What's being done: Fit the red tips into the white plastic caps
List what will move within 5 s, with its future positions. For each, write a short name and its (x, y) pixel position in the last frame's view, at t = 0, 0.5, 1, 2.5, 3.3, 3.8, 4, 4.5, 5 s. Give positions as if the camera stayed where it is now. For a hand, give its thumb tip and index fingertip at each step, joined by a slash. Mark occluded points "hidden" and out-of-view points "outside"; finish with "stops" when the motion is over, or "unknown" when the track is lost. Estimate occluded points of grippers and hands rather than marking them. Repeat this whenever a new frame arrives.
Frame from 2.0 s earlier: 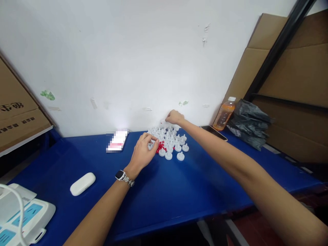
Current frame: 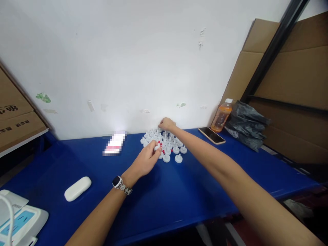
white plastic cap: (157, 146) (158, 146) (161, 147) (159, 139) (153, 144) (173, 131) (177, 131) (176, 133) (174, 133)
left hand: (162, 147)/(158, 153) (162, 149)/(160, 151) (165, 150)/(164, 146) (159, 141)/(160, 137) (156, 149)/(152, 143) (166, 143)/(161, 133) (169, 140)/(165, 134) (171, 143)/(169, 141) (164, 142)/(162, 142)
right hand: (160, 126)/(161, 125) (161, 125)/(162, 126) (161, 138)/(166, 148) (172, 130)/(174, 143) (158, 139)/(160, 145) (175, 130)/(178, 134) (180, 129)/(182, 131) (178, 132)/(177, 131) (176, 133)/(177, 133)

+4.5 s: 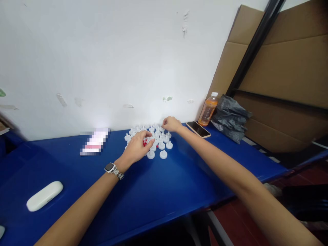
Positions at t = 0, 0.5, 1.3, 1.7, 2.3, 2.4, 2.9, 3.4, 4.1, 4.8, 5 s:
white plastic cap: hidden hidden hidden hidden hidden hidden (131, 155) (127, 151) (132, 148) (137, 146) (135, 148)
left hand: (154, 139)/(153, 137) (146, 139)/(145, 139) (136, 151)/(136, 153) (144, 166)/(137, 170) (140, 161)/(138, 164) (141, 160)/(138, 163) (137, 165)/(130, 167) (137, 153)/(136, 147) (125, 156)/(124, 157) (146, 143)/(147, 144) (146, 145)/(146, 145)
right hand: (164, 128)/(164, 127) (162, 129)/(163, 129) (148, 143)/(152, 148) (152, 148)/(162, 153) (151, 152)/(162, 155) (150, 153)/(161, 156) (144, 150)/(145, 150) (136, 148)/(138, 150) (139, 148)/(142, 154) (144, 143)/(144, 148) (145, 145)/(145, 149)

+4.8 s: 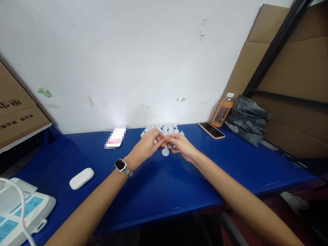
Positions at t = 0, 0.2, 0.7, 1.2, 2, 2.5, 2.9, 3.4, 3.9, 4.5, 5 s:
white plastic cap: (155, 141) (154, 143) (152, 141) (149, 142) (144, 143) (145, 140) (150, 142) (154, 140) (154, 141) (152, 144) (152, 146)
small red tip: hidden hidden hidden (154, 172) hidden hidden (155, 139) hidden hidden (151, 140) (154, 141)
left hand: (164, 140)/(164, 141) (164, 142)/(163, 142) (163, 147)/(158, 137) (158, 136)/(155, 144) (145, 131)/(150, 144) (154, 139)/(154, 138) (159, 148)/(156, 139) (163, 153)/(161, 139) (162, 152)/(162, 137) (160, 144)/(156, 137) (162, 145)/(156, 142)
right hand: (163, 139)/(162, 143) (163, 141)/(163, 145) (160, 144)/(160, 149) (162, 140)/(163, 144) (159, 164)/(159, 166) (163, 161)/(163, 163) (155, 139)/(157, 138) (154, 143)/(156, 139) (156, 145)/(154, 145) (155, 143)/(151, 140) (157, 139)/(158, 143)

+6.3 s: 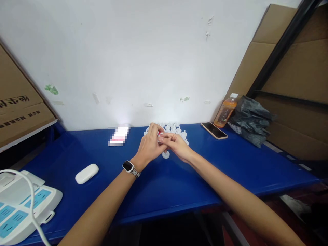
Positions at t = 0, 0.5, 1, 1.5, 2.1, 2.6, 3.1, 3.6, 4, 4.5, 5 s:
white plastic cap: (159, 139) (159, 139) (159, 139) (160, 138) (139, 121) (139, 127) stops
small red tip: (159, 133) (160, 133) (160, 132) (161, 132) hidden hidden (139, 122) stops
white plastic cap: hidden hidden hidden hidden hidden hidden hidden (149, 123) (154, 133) (147, 131) (150, 136)
left hand: (166, 141)/(164, 133) (164, 142)/(163, 134) (164, 140)/(164, 133) (161, 140)/(162, 135) (140, 131)/(138, 131) (143, 136)/(143, 139) (145, 137)/(144, 139) (144, 131)/(144, 129) (155, 137)/(154, 131) (149, 132)/(150, 132) (154, 137)/(154, 140)
right hand: (159, 139)/(158, 140) (162, 139)/(159, 142) (163, 137)/(159, 138) (160, 133)/(161, 136) (141, 118)/(141, 120) (138, 124)/(140, 123) (150, 127)/(150, 126) (150, 120)/(151, 121) (157, 131)/(160, 132) (163, 137)/(163, 138) (163, 146)/(164, 145)

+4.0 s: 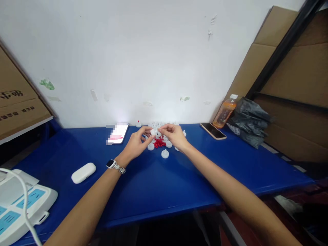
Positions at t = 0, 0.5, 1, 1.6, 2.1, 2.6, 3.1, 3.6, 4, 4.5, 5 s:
white plastic cap: (154, 132) (146, 130) (150, 135) (150, 134) (154, 132) (155, 133) (157, 136) (157, 139) (154, 136) (142, 123) (142, 124)
left hand: (155, 136)/(154, 131) (148, 131)/(150, 131) (154, 136)/(153, 140) (152, 134)/(152, 136) (156, 132)/(156, 134) (157, 133)/(157, 134) (158, 134)/(160, 138) (154, 131)/(157, 142) (150, 128)/(154, 135) (134, 124)/(137, 131) (145, 135)/(142, 140)
right hand: (158, 130)/(160, 132) (163, 137)/(162, 138) (163, 146)/(163, 145) (161, 141)/(162, 141) (163, 133)/(163, 136) (162, 133)/(164, 136) (161, 133)/(164, 138) (160, 135)/(162, 140) (158, 134)/(159, 135) (141, 121)/(144, 120) (144, 122)/(142, 121)

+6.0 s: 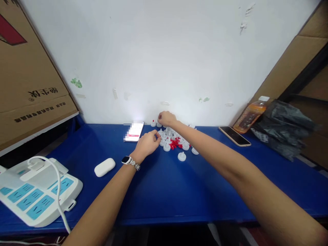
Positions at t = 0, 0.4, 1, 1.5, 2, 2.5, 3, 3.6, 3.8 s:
white plastic cap: hidden (169, 132) (165, 138) (167, 135) (163, 143) (163, 145) stops
left hand: (161, 138)/(160, 140) (168, 142)/(166, 142) (169, 139)/(165, 140) (173, 132)/(169, 134) (171, 145)/(167, 146) (169, 149)/(165, 150) stops
right hand: (160, 121)/(159, 120) (173, 130)/(173, 132) (183, 138)/(182, 139) (182, 142)/(181, 143) (178, 148)/(176, 149) (178, 147)/(175, 149) (179, 147)/(178, 147) (173, 145)/(173, 144) (173, 144)/(173, 142)

